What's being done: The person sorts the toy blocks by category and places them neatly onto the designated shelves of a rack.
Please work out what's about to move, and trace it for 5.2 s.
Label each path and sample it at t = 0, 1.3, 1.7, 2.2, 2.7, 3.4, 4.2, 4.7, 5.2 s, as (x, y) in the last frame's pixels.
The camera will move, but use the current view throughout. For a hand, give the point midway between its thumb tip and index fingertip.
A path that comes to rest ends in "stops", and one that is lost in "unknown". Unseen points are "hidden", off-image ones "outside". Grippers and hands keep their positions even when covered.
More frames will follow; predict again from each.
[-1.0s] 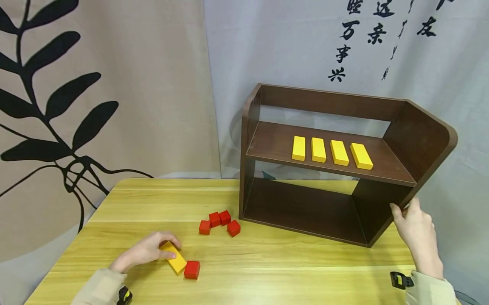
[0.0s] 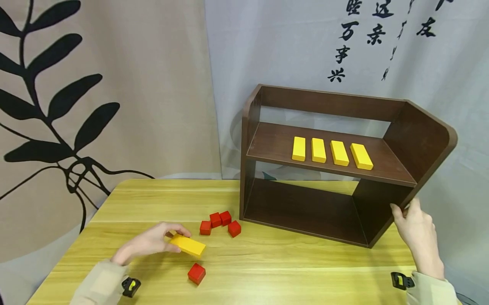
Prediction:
yellow rectangular block: (187, 246) (230, 190) (247, 175) (263, 160) (273, 155) (273, 153) (275, 145) stops
left hand: (183, 243) (222, 193) (239, 178) (255, 164) (266, 159) (264, 163) (274, 165) (276, 164) (273, 170)

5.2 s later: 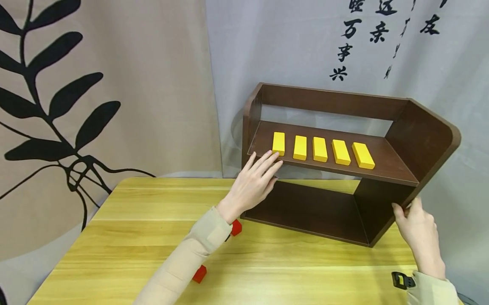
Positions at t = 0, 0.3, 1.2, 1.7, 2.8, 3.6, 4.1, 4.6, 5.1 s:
red cube: (236, 227) (236, 227) (236, 227) (234, 230) (257, 225) (290, 222) (304, 226) (310, 226) (313, 225)
left hand: (274, 170) (258, 186) (236, 221) (232, 229) (256, 223) (288, 221) (302, 226) (306, 226) (307, 234)

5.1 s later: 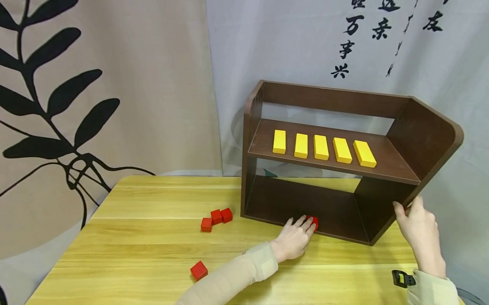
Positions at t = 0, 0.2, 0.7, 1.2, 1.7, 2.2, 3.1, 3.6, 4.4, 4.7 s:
red cube: (314, 224) (316, 222) (328, 221) stops
left hand: (308, 233) (310, 234) (322, 233) (328, 234) (315, 234) (279, 232) (233, 214) (224, 212) (229, 219) (234, 219)

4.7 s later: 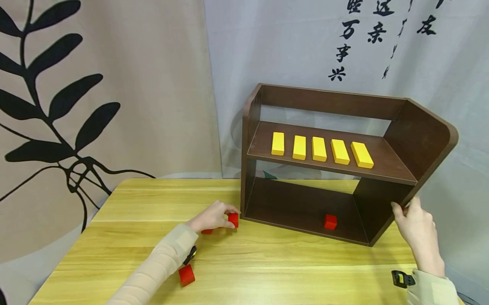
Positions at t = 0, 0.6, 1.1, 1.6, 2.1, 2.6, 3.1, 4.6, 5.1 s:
red cube: (233, 220) (248, 219) (265, 217) (279, 218) (284, 220) (290, 219) (291, 220) (315, 220) (314, 219)
left hand: (233, 220) (249, 219) (265, 217) (278, 218) (284, 219) (290, 218) (288, 221) (312, 228) (307, 230)

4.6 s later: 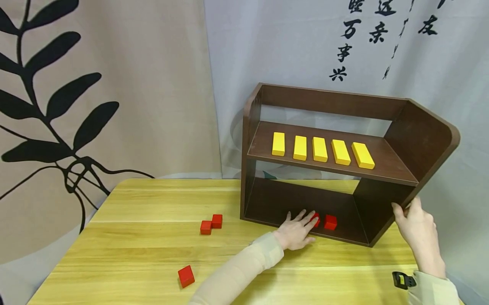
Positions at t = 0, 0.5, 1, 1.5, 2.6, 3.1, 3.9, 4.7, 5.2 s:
red cube: (217, 221) (217, 221) (217, 221) hidden (219, 221) (227, 221) (254, 228) (277, 220) (288, 218)
left hand: (312, 229) (307, 231) (277, 233) (242, 222) (218, 220) (225, 221) (252, 229) (276, 219) (287, 216)

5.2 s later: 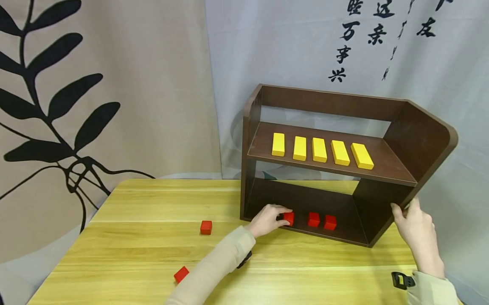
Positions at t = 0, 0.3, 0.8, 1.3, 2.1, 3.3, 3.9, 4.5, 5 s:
red cube: (206, 227) (206, 227) (206, 227) (206, 227) (206, 227) (206, 227) (208, 227) (217, 227) (232, 224)
left hand: (287, 217) (289, 217) (289, 219) (289, 231) (291, 230) (215, 223) (206, 228) (216, 226) (231, 224)

